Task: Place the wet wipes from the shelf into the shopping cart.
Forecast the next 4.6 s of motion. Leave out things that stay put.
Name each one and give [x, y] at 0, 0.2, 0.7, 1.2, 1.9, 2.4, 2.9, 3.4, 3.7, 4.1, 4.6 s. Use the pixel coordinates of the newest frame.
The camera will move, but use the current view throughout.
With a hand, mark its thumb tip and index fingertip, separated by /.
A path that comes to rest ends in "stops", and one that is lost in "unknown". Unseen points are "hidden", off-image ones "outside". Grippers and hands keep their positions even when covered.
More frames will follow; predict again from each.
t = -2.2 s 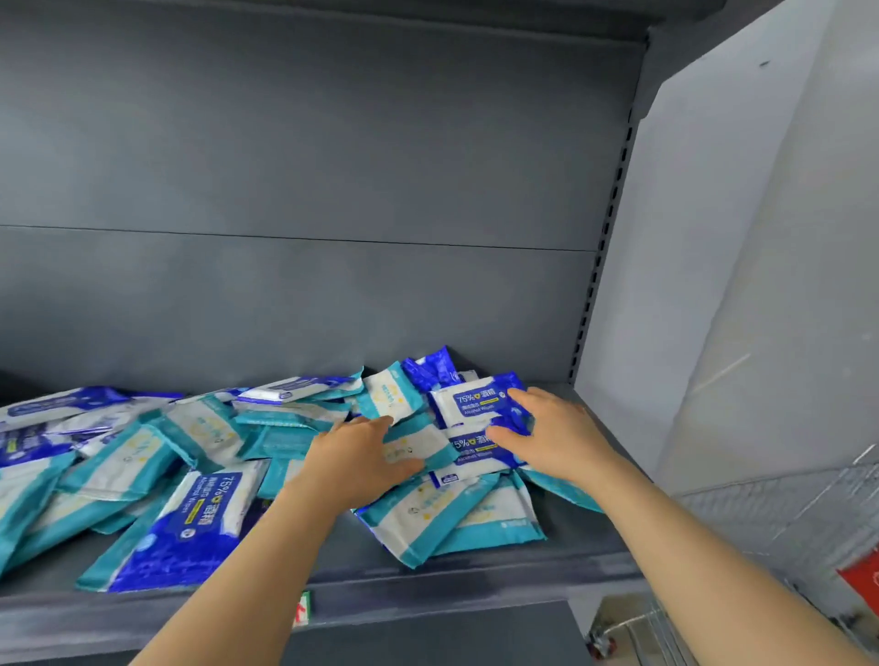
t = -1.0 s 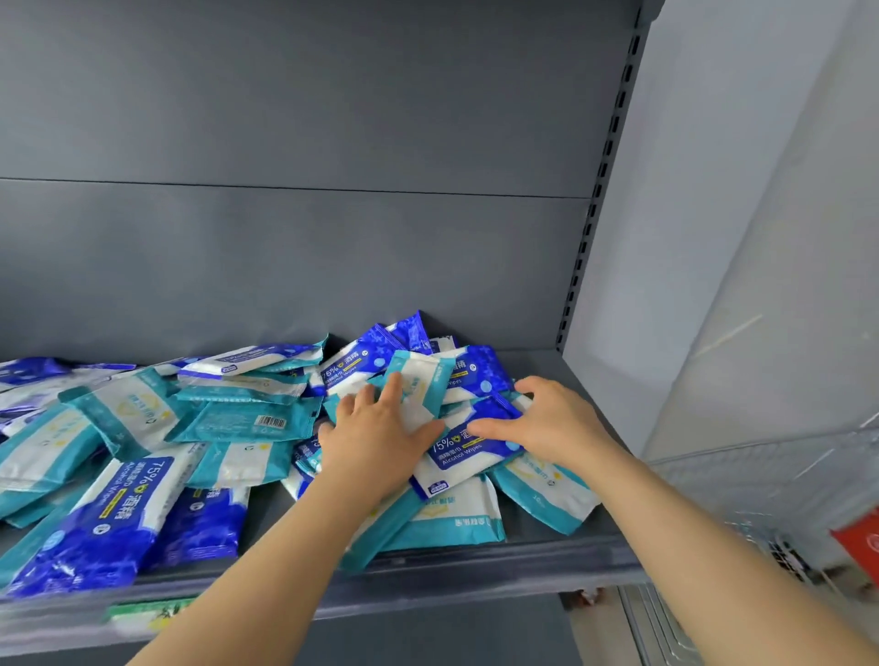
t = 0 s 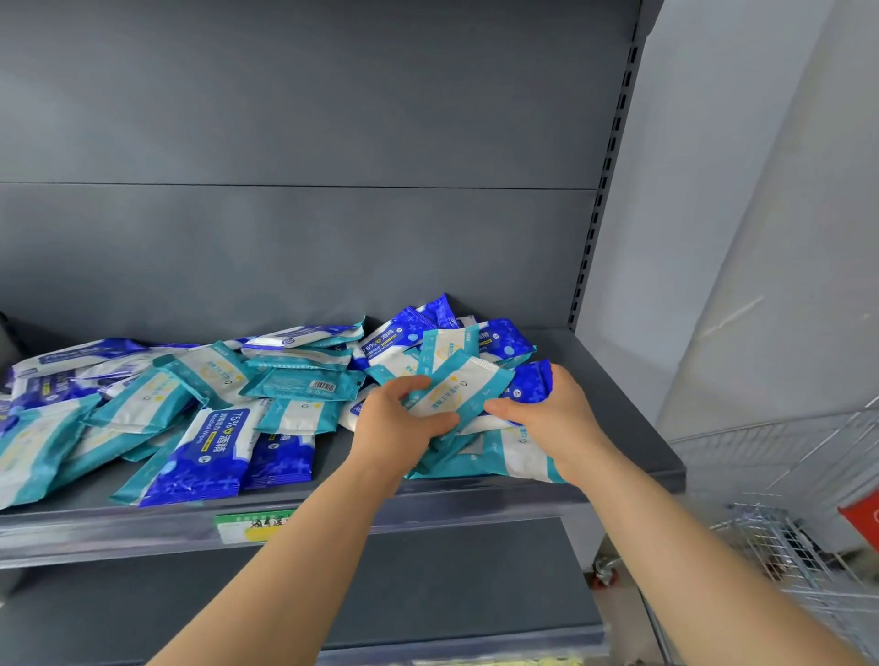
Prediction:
bunch of teal and blue wet wipe packs: [470, 419] [485, 402] [515, 416] [685, 450] [569, 424] [565, 418] [857, 399] outside [853, 464] [788, 509] [722, 524]
left hand: [461, 412]/[436, 376] [467, 393]/[444, 363] [480, 404]/[460, 375] [626, 432]/[565, 405] [544, 413]/[409, 422] [527, 402]/[448, 385] [808, 377]/[748, 353] outside/[869, 412] [839, 451]/[801, 440] [779, 496]/[753, 488] [712, 519]/[694, 506]
right hand: [485, 406]/[509, 377] [504, 387]/[539, 360] [525, 400]/[559, 371] [672, 426]/[692, 391] [561, 403]/[587, 383] [554, 396]/[587, 374] [845, 382]/outside outside [864, 454]/outside [798, 499]/[813, 497] [729, 520]/[738, 514]

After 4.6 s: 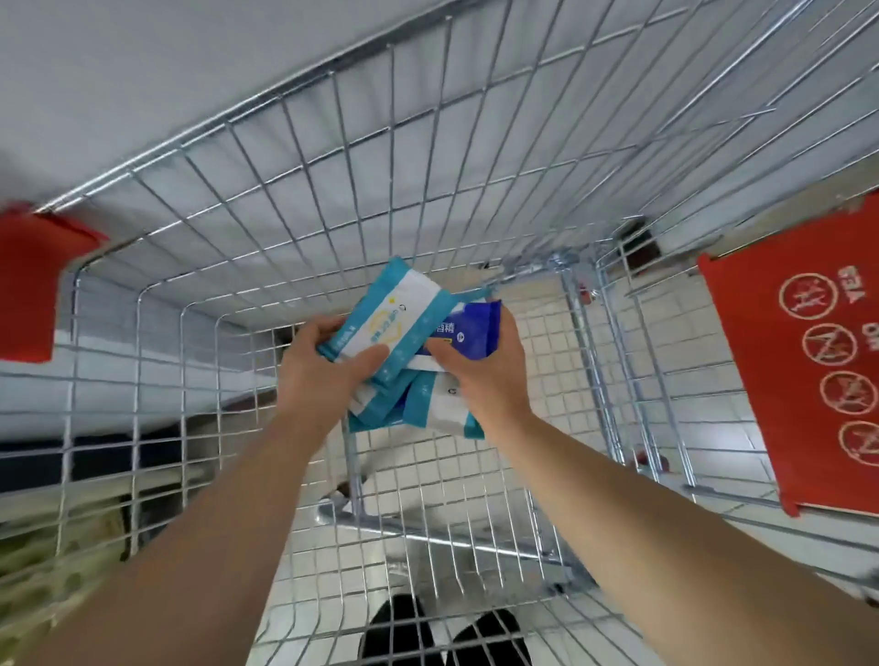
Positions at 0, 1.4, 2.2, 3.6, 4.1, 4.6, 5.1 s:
bunch of teal and blue wet wipe packs: [415, 352] [344, 382] stops

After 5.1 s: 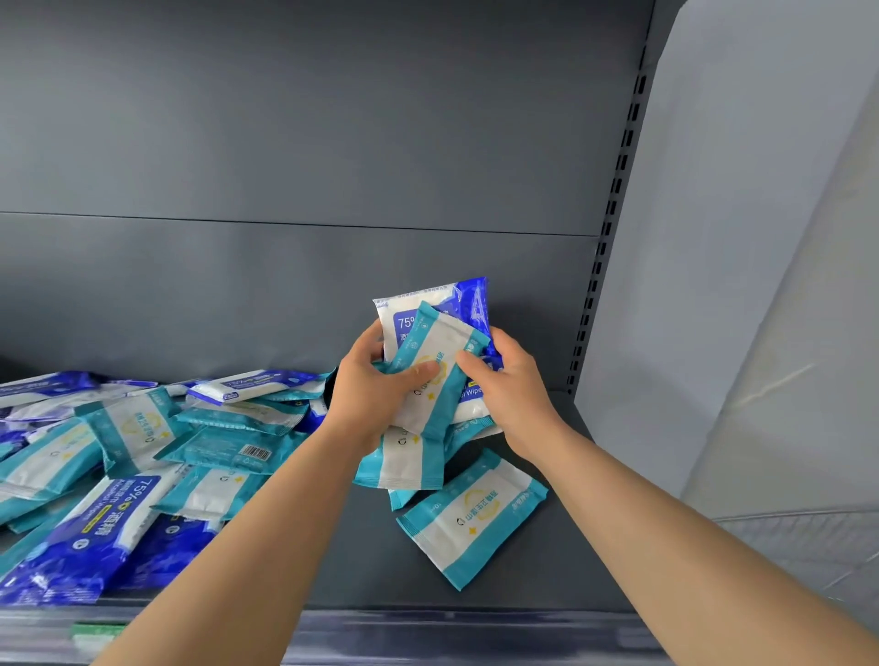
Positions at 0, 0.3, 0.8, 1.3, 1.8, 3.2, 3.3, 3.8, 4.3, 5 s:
bunch of teal and blue wet wipe packs: [431, 378] [459, 354] [631, 376] outside [815, 537] outside outside outside hidden hidden
left hand: [440, 357]/[416, 329] [472, 332]/[446, 304] [654, 358]/[624, 321] outside [828, 521]/[786, 499] [741, 616]/[726, 611] [753, 593]/[734, 585] [773, 486]/[738, 477] [611, 528]/[561, 500] [296, 457]/[263, 435]
right hand: [458, 350]/[460, 333] [493, 326]/[494, 309] [671, 351]/[671, 330] outside [834, 519]/[836, 506] [769, 617]/[758, 602] [777, 596]/[759, 577] [778, 484]/[746, 463] [642, 506]/[594, 447] [367, 475]/[367, 445]

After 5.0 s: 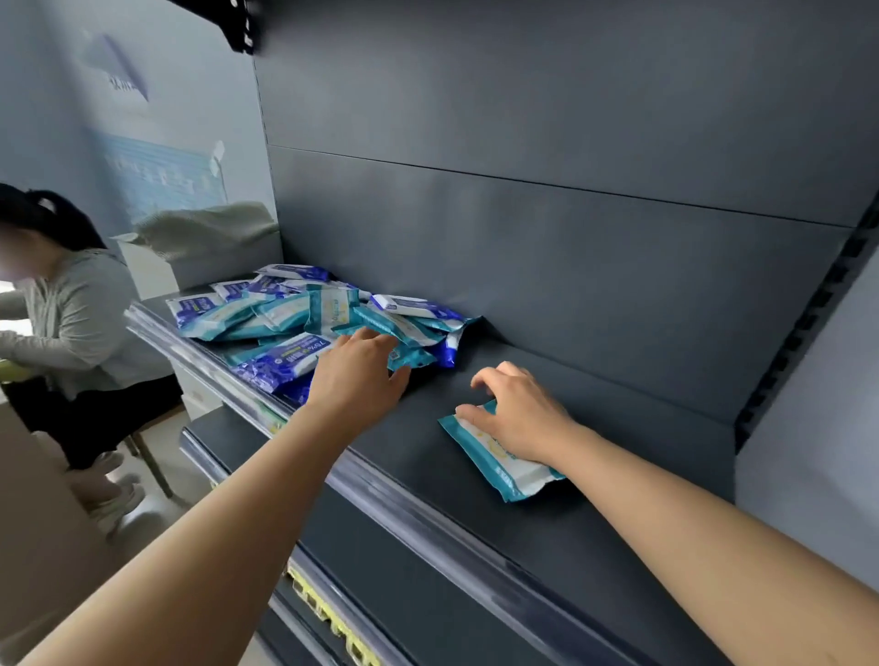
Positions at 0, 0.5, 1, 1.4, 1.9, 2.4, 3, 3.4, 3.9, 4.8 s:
bunch of mostly teal wet wipe packs: [409, 324] [409, 324] [423, 336] [431, 338] [445, 342] [484, 368] [489, 384] [511, 375] [511, 364] [709, 386]
left hand: [408, 361]/[395, 337] [414, 334]/[409, 300] [406, 320]/[408, 330] [419, 319]/[403, 321] [430, 338]/[432, 333] [395, 396]/[397, 366] [456, 388]/[443, 372] [485, 378]/[487, 332] [507, 351]/[501, 304] [705, 377]/[704, 294]
right hand: [459, 403]/[473, 383] [477, 368]/[513, 351] [488, 338]/[486, 341] [437, 330]/[457, 334] [456, 343]/[464, 328] [498, 377]/[508, 356] [529, 386]/[541, 386] [532, 366]/[562, 359] [533, 349]/[546, 337] [771, 361]/[827, 326]

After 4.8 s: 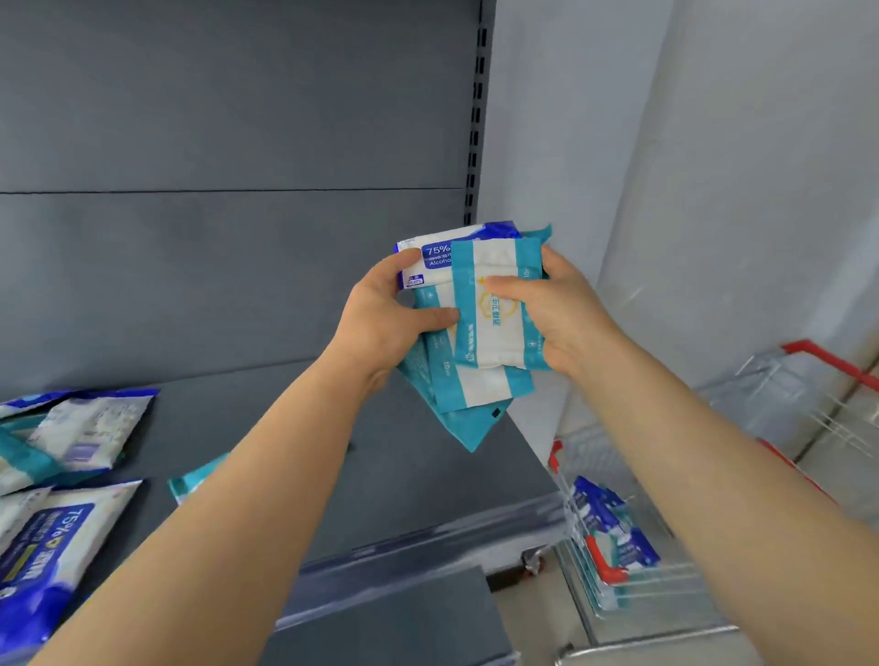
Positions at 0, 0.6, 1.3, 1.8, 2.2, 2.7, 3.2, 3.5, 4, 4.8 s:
bunch of mostly teal wet wipe packs: [474, 319] [769, 394] [650, 473] [620, 535] [621, 531] [626, 546] stops
stack of teal and blue wet wipe packs: [55, 529] [55, 529] [55, 529] [55, 529] [55, 529] [55, 529] [55, 529] [55, 529] [55, 529] outside
left hand: [455, 314]/[422, 257] [721, 389]/[678, 346] [639, 479]/[611, 456] [611, 544]/[592, 520] [599, 524]/[584, 518] [612, 428]/[598, 427] [603, 359]/[577, 353] [472, 450]/[423, 423] [196, 505]/[151, 493] outside
right hand: [481, 287]/[492, 255] [735, 373]/[741, 351] [645, 465]/[644, 453] [620, 527]/[618, 514] [627, 522]/[623, 512] [628, 424]/[619, 424] [603, 354]/[577, 341] [500, 396]/[462, 369] [282, 491]/[253, 427] [71, 406]/[135, 412]

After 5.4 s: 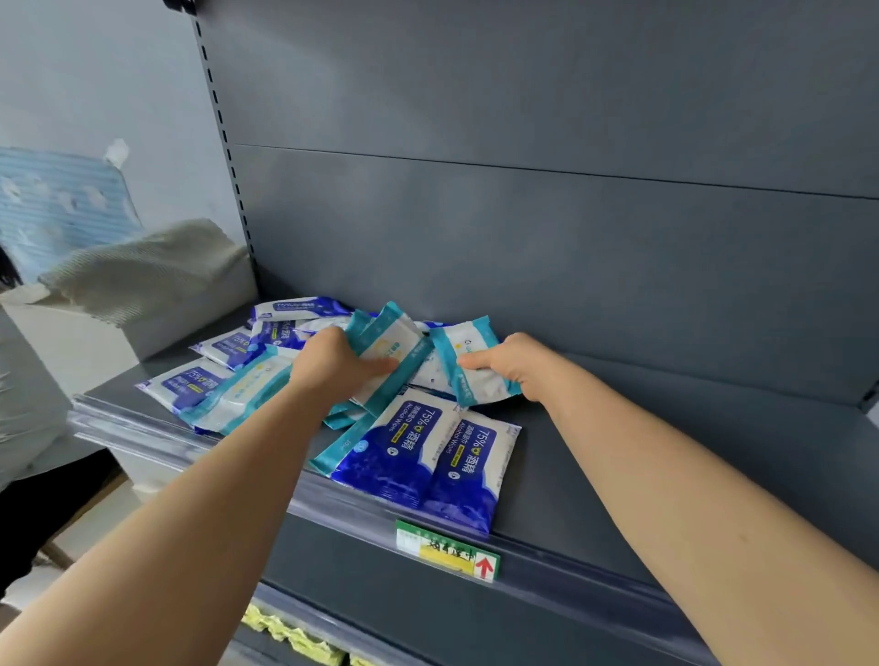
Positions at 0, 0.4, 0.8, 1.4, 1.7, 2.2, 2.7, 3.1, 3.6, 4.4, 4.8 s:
stack of teal and blue wet wipe packs: [419, 384] [431, 398] [451, 436] [631, 418] outside outside outside outside outside outside hidden
left hand: [394, 358]/[352, 358] [397, 379]/[373, 398] [421, 402]/[378, 421] [593, 393]/[555, 354] outside/[873, 413] outside outside outside outside outside outside
right hand: [457, 364]/[476, 364] [501, 346]/[503, 346] [484, 415]/[493, 414] [644, 377]/[650, 367] outside outside outside outside outside outside outside

